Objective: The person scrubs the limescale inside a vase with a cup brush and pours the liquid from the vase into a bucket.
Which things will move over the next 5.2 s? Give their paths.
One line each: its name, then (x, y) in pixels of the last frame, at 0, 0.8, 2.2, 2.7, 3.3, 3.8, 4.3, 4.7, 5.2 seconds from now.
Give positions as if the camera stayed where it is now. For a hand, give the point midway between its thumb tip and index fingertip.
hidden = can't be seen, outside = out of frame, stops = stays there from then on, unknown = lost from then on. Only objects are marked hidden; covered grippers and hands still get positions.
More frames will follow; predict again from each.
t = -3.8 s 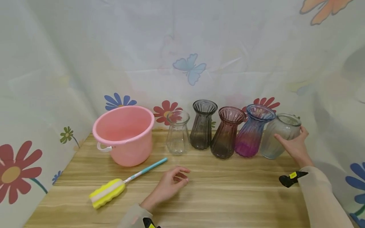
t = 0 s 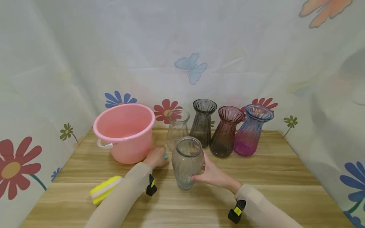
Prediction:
yellow sponge cup brush with teal handle: (125, 178) (132, 164) (137, 123) (155, 128) (184, 139) (185, 147) (187, 158) (186, 157) (188, 140)
left hand: (168, 158) (175, 139) (81, 111) (111, 100) (172, 101) (183, 116) (192, 127) (188, 127) (190, 104)

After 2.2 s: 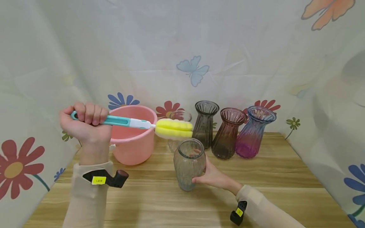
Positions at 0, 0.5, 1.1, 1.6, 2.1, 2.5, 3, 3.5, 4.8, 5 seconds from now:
yellow sponge cup brush with teal handle: (140, 124) (157, 130) (186, 141) (187, 148) (189, 159) (188, 159) (190, 142) (193, 151) (191, 152) (192, 141)
left hand: (85, 112) (115, 102) (174, 103) (185, 118) (194, 129) (190, 128) (192, 106) (197, 117) (195, 117) (196, 103)
right hand: (196, 162) (196, 160) (196, 161) (196, 162) (197, 160) (196, 161) (195, 164) (195, 164) (194, 167) (194, 169)

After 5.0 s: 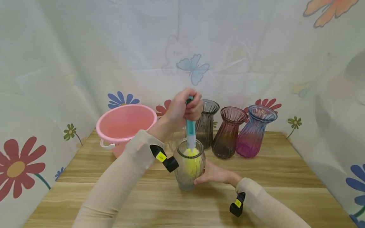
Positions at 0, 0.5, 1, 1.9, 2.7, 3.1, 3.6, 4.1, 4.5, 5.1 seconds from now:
yellow sponge cup brush with teal handle: (191, 140) (192, 149) (190, 159) (191, 142) (189, 158) (188, 158) (189, 154) (192, 142) (192, 154) (190, 159)
left hand: (195, 102) (196, 115) (197, 128) (196, 105) (193, 126) (192, 128) (195, 122) (197, 104) (197, 122) (196, 130)

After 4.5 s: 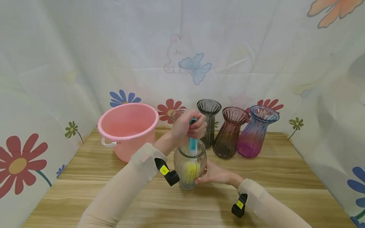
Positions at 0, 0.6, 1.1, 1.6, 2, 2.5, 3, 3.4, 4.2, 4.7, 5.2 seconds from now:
yellow sponge cup brush with teal handle: (193, 153) (192, 159) (192, 153) (195, 142) (195, 150) (193, 159) (193, 160) (195, 151) (174, 125) (143, 127) (127, 143)
left hand: (199, 121) (198, 130) (199, 121) (203, 105) (201, 117) (200, 129) (200, 130) (198, 116) (148, 88) (86, 101) (83, 115)

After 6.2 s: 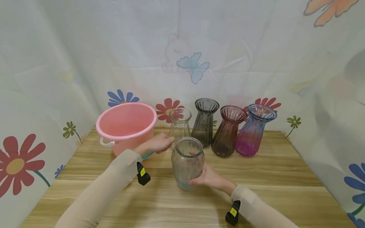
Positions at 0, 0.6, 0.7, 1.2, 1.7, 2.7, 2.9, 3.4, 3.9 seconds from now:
rounded ribbed clear glass vase: (188, 164) (187, 163) (187, 163) (187, 163) (188, 163) (182, 123) (177, 120) (168, 108) (164, 100)
yellow sponge cup brush with teal handle: (137, 161) (138, 171) (139, 171) (140, 173) (139, 175) stops
left hand: (174, 143) (182, 152) (182, 152) (181, 151) (174, 150) (100, 117) (98, 119) (105, 123) (105, 123)
right hand: (192, 165) (191, 168) (191, 167) (192, 166) (192, 165) (191, 129) (187, 124) (175, 109) (167, 101)

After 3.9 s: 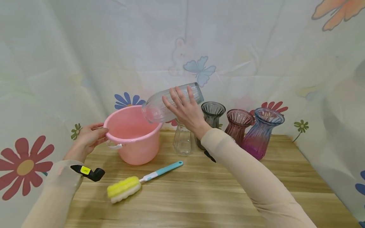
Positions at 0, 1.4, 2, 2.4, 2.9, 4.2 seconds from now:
rounded ribbed clear glass vase: (171, 103) (182, 118) (200, 150) (210, 157) (227, 159) (272, 156)
left hand: (112, 126) (174, 120) (194, 146) (204, 151) (221, 154) (207, 167)
right hand: (174, 104) (191, 125) (205, 153) (215, 158) (230, 160) (274, 159)

